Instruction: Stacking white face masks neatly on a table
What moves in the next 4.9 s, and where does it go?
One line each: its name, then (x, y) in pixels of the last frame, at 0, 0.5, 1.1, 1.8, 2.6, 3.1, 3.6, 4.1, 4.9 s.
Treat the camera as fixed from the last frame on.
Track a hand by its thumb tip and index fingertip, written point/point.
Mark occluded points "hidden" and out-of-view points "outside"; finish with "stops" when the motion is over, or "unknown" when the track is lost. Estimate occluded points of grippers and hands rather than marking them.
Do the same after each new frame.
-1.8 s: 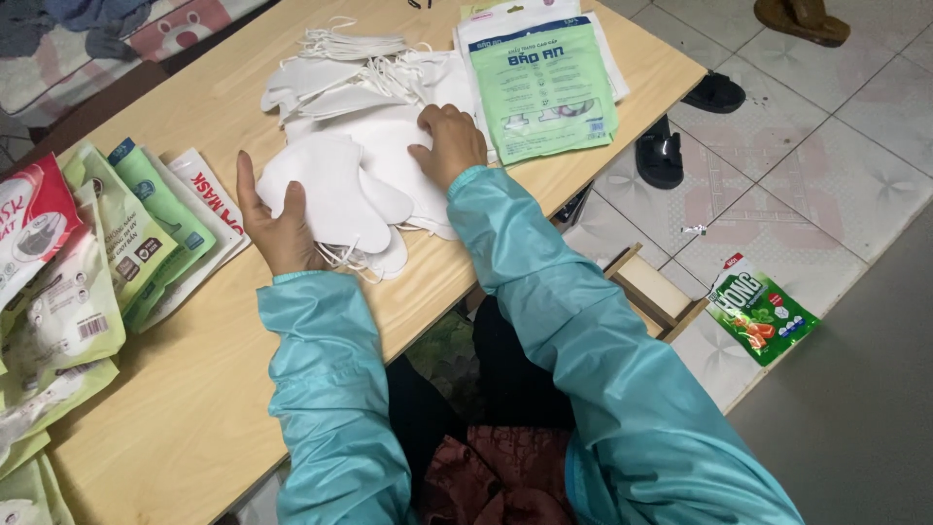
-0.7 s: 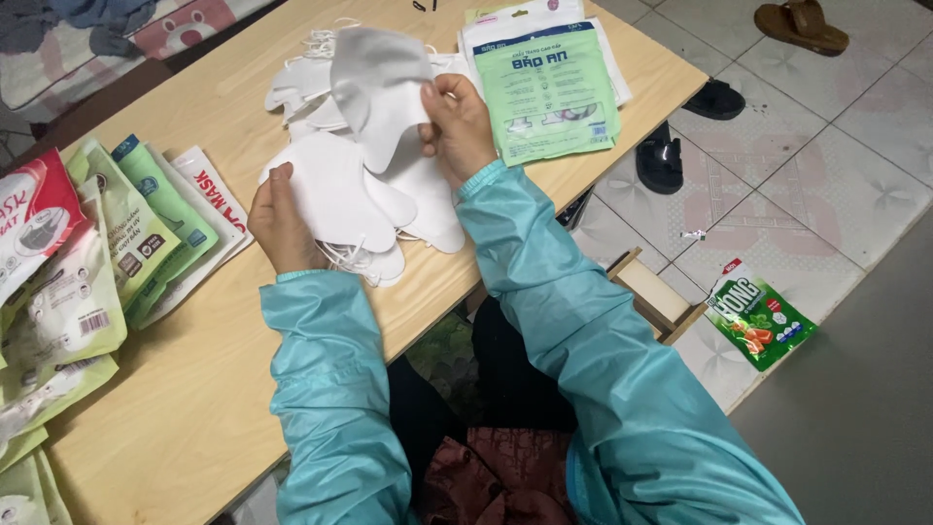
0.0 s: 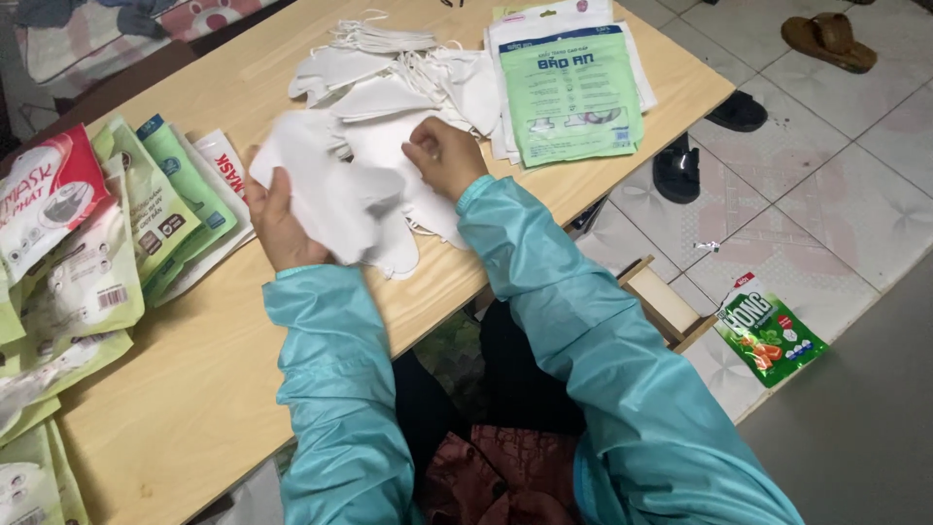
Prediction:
stack of white face masks: (321, 193) (288, 208) (329, 190) (335, 203) (311, 189) (321, 180) (358, 205) (329, 183) (360, 198)
white face mask: (391, 238) (363, 217) (407, 102) (366, 143) hidden hidden hidden hidden hidden
white face mask: (397, 163) (397, 163) (397, 163) (397, 163) (397, 163) (425, 161) (368, 187) (329, 175) hidden
white face mask: hidden hidden hidden hidden hidden hidden (442, 214) (413, 180) (367, 185)
left hand: (281, 165)/(252, 148) (265, 180)/(248, 162) (288, 177)/(281, 166) (296, 173)/(306, 172) (274, 174)/(257, 157) (283, 179)/(273, 165) (322, 167)/(313, 156) (282, 174)/(273, 165) (324, 172)/(297, 153)
right hand: (406, 149)/(410, 138) (372, 162)/(376, 169) (453, 91)/(457, 81) (420, 110)/(418, 101) (455, 171)/(460, 139) (476, 106)/(477, 106) (405, 140)/(406, 133) (433, 166)/(437, 158) (426, 147)/(390, 104)

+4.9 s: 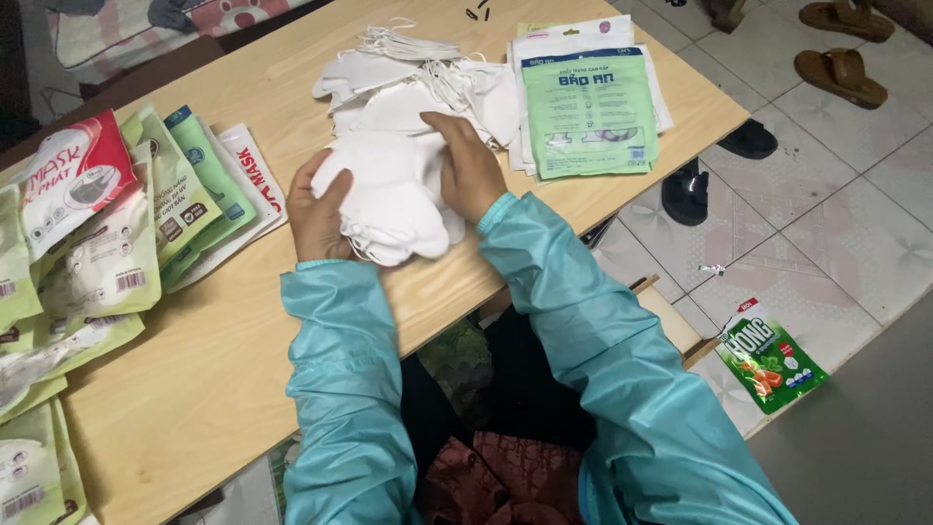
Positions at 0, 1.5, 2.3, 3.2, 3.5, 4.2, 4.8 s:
stack of white face masks: (382, 198) (347, 241) (258, 298) (252, 307) stops
left hand: (349, 171)/(324, 151) (356, 271)/(300, 212) (244, 305)/(260, 277) (243, 315)/(256, 282) stops
right hand: (450, 153)/(419, 110) (348, 251)/(345, 224) (309, 274)/(294, 256) (302, 290)/(288, 271) (301, 287)/(268, 243) (292, 272)/(276, 257) (293, 292)/(276, 266)

